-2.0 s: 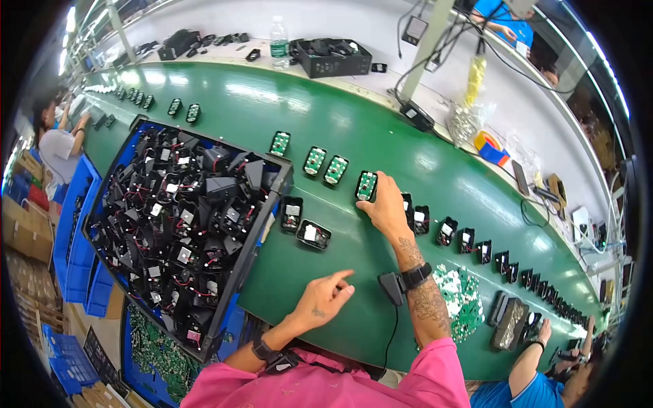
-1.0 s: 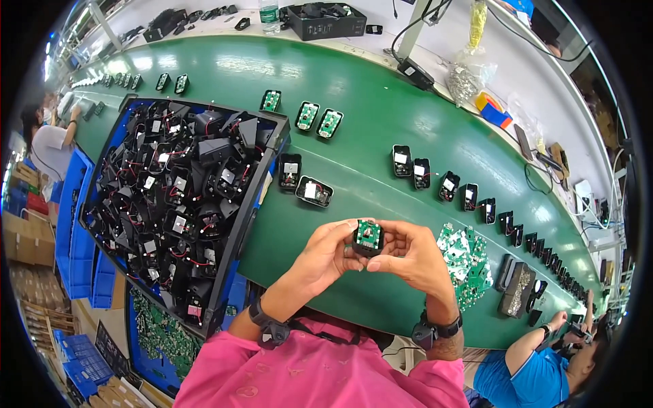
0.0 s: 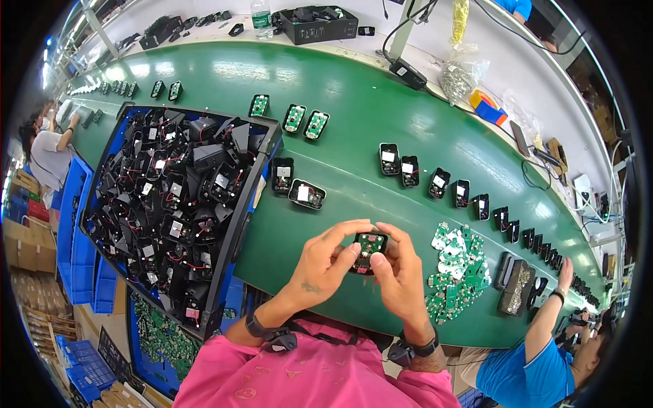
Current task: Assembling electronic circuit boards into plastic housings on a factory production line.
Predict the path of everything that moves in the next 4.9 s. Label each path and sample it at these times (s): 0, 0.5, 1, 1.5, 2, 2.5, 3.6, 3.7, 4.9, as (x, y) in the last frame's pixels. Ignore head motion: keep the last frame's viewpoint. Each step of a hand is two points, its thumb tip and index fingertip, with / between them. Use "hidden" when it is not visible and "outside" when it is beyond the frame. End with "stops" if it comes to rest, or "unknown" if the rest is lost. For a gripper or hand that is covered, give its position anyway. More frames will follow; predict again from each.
black plastic housing with green circuit board: (369, 252) (380, 263) (363, 233) (361, 210) (319, 126) stops
black plastic housing: (389, 158) (389, 158) (389, 158) (389, 158) (378, 165) (369, 170) (408, 296) (406, 295) (402, 285)
left hand: (356, 249)/(364, 222) (370, 265)/(380, 232) (355, 223)/(365, 231) (331, 217)/(343, 221) (332, 257)/(337, 251) (324, 247)/(329, 238) (379, 279)/(384, 276) (379, 278)/(385, 275) (382, 297)/(388, 261)
right hand: (372, 257)/(378, 226) (383, 261)/(389, 232) (374, 215)/(364, 216) (354, 231)/(366, 193) (342, 155)/(357, 115) (378, 195)/(374, 156) (446, 294)/(455, 287) (451, 295)/(458, 288) (402, 294)/(404, 295)

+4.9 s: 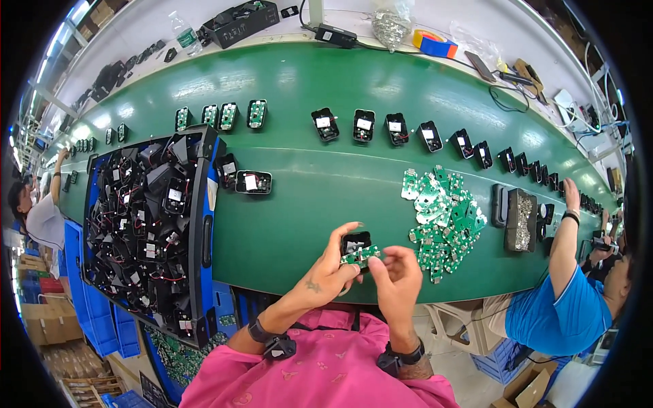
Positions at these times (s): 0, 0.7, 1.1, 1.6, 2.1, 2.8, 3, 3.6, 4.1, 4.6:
black plastic housing: (356, 248) (354, 246) (361, 254) (364, 254) (363, 261) (313, 263) (293, 250) (300, 254) (337, 258) (316, 238)
green circuit board: (360, 256) (359, 258) (361, 268) (362, 269) (361, 276) (331, 271) (312, 260) (318, 260) (343, 259) (322, 236)
left hand: (357, 266)/(356, 227) (349, 267)/(345, 222) (352, 276)/(354, 228) (350, 275)/(356, 229) (351, 283)/(355, 237) (316, 270)/(323, 239) (293, 254)/(303, 228) (316, 267)/(305, 225) (332, 263)/(331, 227) (315, 244)/(311, 216)
right hand: (380, 258)/(383, 259) (373, 267)/(374, 265) (369, 278)/(371, 275) (371, 278)/(373, 276) (370, 282)/(371, 280) (343, 267)/(348, 267) (321, 263)/(322, 263) (327, 241)/(335, 262) (347, 259)/(353, 264) (328, 239)/(341, 250)

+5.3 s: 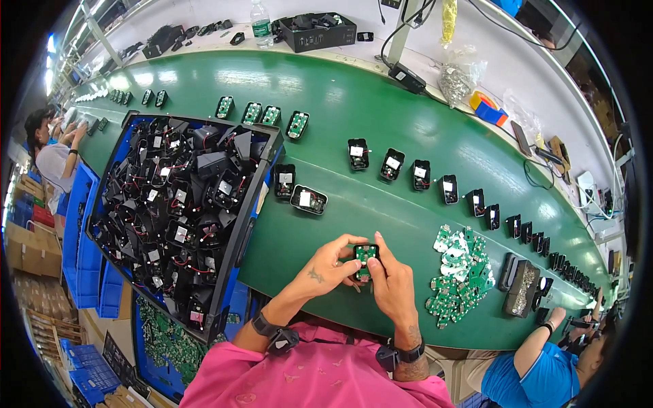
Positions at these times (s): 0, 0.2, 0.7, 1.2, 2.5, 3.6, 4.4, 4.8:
black plastic housing: (365, 261) (366, 262) (361, 257) (341, 241) (342, 237) (307, 124) stops
black plastic housing: (358, 154) (358, 154) (358, 154) (358, 154) (358, 154) (345, 147) (394, 282) (377, 262)
green circuit board: (365, 261) (366, 262) (361, 256) (341, 240) (343, 235) (307, 123) stops
left hand: (359, 261)/(366, 240) (359, 261)/(364, 243) (353, 258)/(359, 235) (337, 239)/(345, 225) (340, 228)/(353, 228) (319, 256)/(319, 244) (381, 272)/(382, 263) (363, 242)/(381, 248)
right hand: (372, 261)/(377, 235) (373, 259)/(375, 235) (365, 251)/(363, 231) (351, 236)/(347, 221) (351, 246)/(358, 217) (346, 169)/(346, 132) (406, 287)/(410, 273) (432, 244)/(439, 223)

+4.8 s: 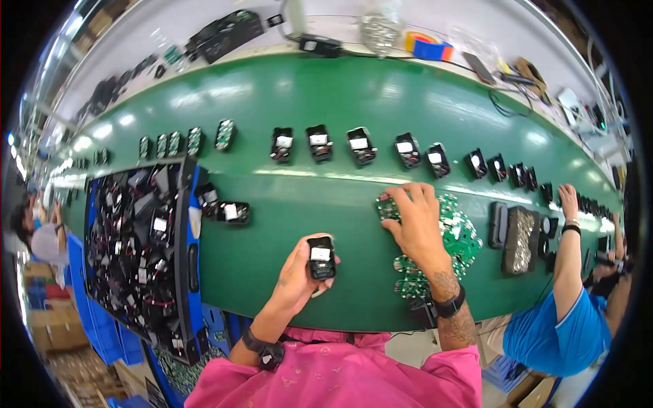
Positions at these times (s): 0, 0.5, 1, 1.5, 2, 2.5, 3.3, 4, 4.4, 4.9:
black plastic housing: (320, 258) (317, 263) (315, 268) (315, 273) (313, 264) (312, 262) (317, 275) (320, 278) (318, 271) (310, 273)
green circuit board: (388, 209) (329, 265) (317, 272) (320, 269) (312, 268) (311, 270) (310, 290) (314, 294) (317, 281) (319, 282)
left hand: (302, 239)/(329, 239) (301, 243)/(328, 248) (298, 248)/(327, 247) (300, 252)/(328, 249) (318, 273)/(314, 244) (321, 277)/(311, 245) (318, 295)/(310, 251) (320, 299)/(312, 256) (321, 287)/(309, 250) (323, 290)/(316, 250)
right hand: (390, 219)/(390, 193) (346, 267)/(343, 253) (338, 270)/(332, 258) (341, 266)/(334, 257) (331, 269)/(332, 259) (322, 275)/(323, 275) (329, 298)/(334, 296) (334, 295)/(338, 296) (331, 285)/(336, 285) (342, 283)/(344, 279)

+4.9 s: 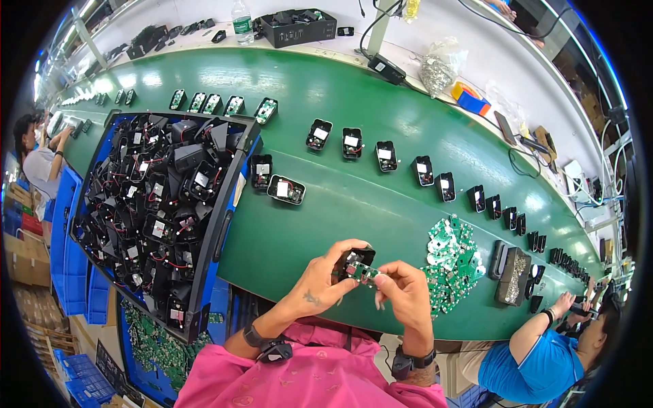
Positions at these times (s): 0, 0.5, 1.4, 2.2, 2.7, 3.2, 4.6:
black plastic housing: (354, 263) (356, 255) (369, 262) (363, 264) (361, 265) (324, 237) (286, 115)
green circuit board: (362, 272) (362, 282) (365, 280) (363, 265) (360, 265) (324, 237) (285, 114)
left hand: (357, 282)/(361, 244) (359, 268)/(359, 243) (356, 272)/(370, 244) (352, 266)/(359, 243) (353, 265)/(357, 244) (315, 233)/(312, 214) (307, 245)/(305, 235)
right hand: (375, 279)/(376, 276) (371, 284)/(369, 274) (374, 278)/(377, 287) (370, 262)/(374, 260) (369, 257)/(372, 235) (332, 243)/(339, 197) (286, 134)/(291, 107)

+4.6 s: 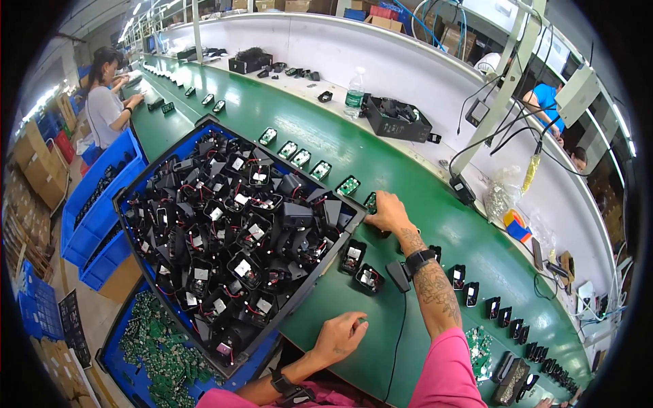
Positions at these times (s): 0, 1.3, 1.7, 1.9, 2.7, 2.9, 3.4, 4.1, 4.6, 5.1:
black plastic housing: (372, 203) (387, 335) (388, 346) (383, 334) (411, 250) (389, 212) (384, 331) (391, 342) (389, 329) (393, 338)
green circuit board: (371, 202) (387, 334) (389, 344) (383, 334) (411, 249) (389, 212) (384, 331) (391, 340) (390, 328) (393, 337)
left hand: (365, 323)/(365, 315) (384, 333)/(392, 309) (382, 341)/(390, 323) (379, 326)/(382, 331) (369, 317)/(367, 306) (375, 324)/(373, 312) (376, 322)/(379, 296) (387, 341)/(392, 323) (383, 319)/(382, 335) (388, 331)/(398, 316)
right hand: (367, 220)/(378, 197) (389, 355)/(400, 314) (399, 338)/(398, 323) (394, 331)/(392, 319) (402, 272)/(414, 238) (384, 231)/(396, 201) (386, 347)/(389, 306) (395, 340)/(397, 321) (403, 332)/(392, 317) (399, 340)/(400, 315)

